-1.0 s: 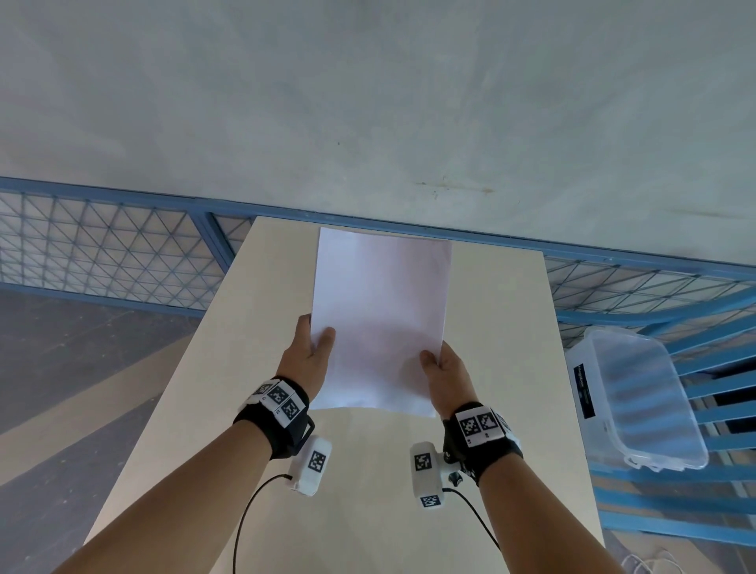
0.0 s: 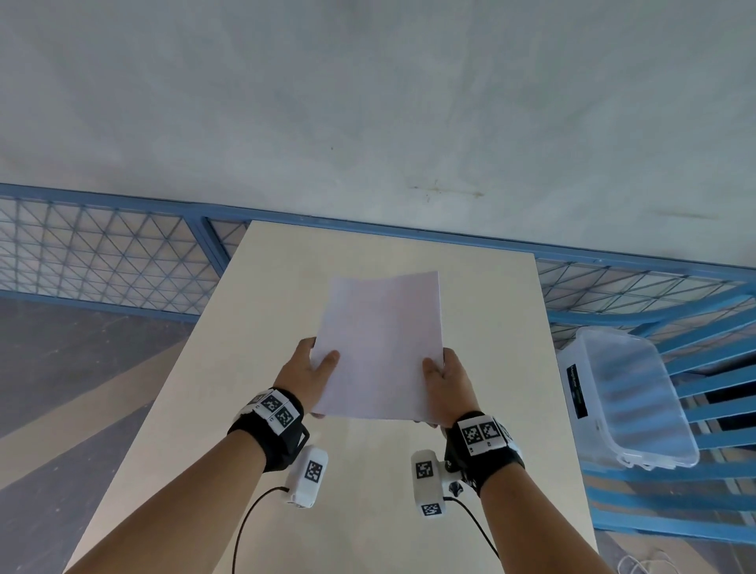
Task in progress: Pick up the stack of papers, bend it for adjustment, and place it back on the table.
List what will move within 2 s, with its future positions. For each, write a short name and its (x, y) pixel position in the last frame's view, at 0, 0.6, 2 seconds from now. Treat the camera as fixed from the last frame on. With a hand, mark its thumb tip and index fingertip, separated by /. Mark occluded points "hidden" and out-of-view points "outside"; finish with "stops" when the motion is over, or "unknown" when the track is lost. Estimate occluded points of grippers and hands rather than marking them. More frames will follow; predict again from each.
stack of white papers: (380, 347) (373, 356) (369, 369)
left hand: (335, 353)/(325, 343) (328, 359)/(321, 350) (317, 394)/(315, 380)
right hand: (427, 363)/(425, 364) (420, 378)/(418, 368) (414, 404)/(421, 392)

